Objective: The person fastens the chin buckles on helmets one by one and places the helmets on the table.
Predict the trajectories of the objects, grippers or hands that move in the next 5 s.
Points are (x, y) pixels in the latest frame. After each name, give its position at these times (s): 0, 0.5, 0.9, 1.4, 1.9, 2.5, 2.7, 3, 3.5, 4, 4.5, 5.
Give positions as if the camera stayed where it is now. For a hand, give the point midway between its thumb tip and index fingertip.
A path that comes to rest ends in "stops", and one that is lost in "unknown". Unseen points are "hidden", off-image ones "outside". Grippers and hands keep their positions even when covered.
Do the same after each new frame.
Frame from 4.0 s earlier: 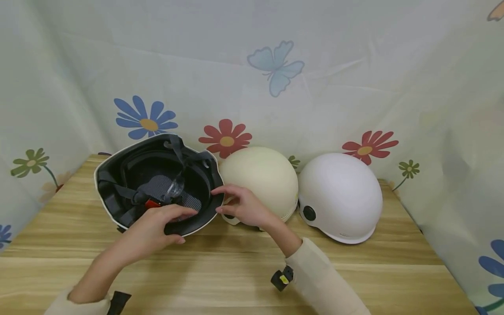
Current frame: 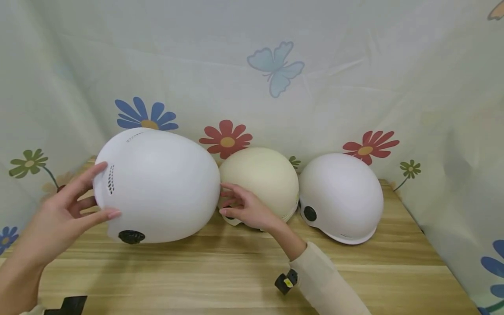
left hand: (113, 187) (117, 192) (110, 193) (105, 199) (111, 198) (115, 204) (115, 205) (116, 206) (116, 208) (122, 201) (129, 189) (130, 191)
right hand: (217, 196) (216, 197) (211, 199) (209, 200) (209, 201) (208, 204) (206, 204) (205, 205) (203, 212) (197, 214) (196, 209) (212, 213)

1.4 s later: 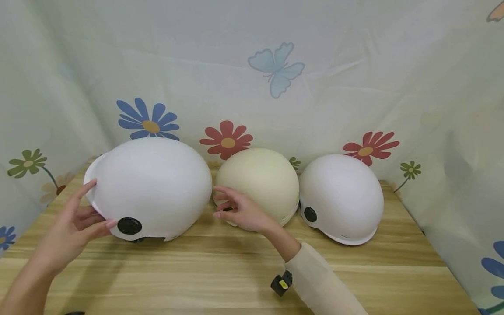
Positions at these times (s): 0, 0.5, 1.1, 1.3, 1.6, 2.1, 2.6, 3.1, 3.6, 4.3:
white helmet with black lining: (152, 188) (158, 189) (159, 191) (160, 191) (160, 193) (161, 194) (162, 191) (164, 184) stops
left hand: (106, 199) (112, 198) (115, 204) (116, 205) (116, 206) (116, 209) (122, 201) (130, 189) (130, 191) unknown
right hand: (210, 200) (210, 201) (208, 204) (207, 204) (205, 205) (204, 213) (198, 214) (196, 209) (213, 213) unknown

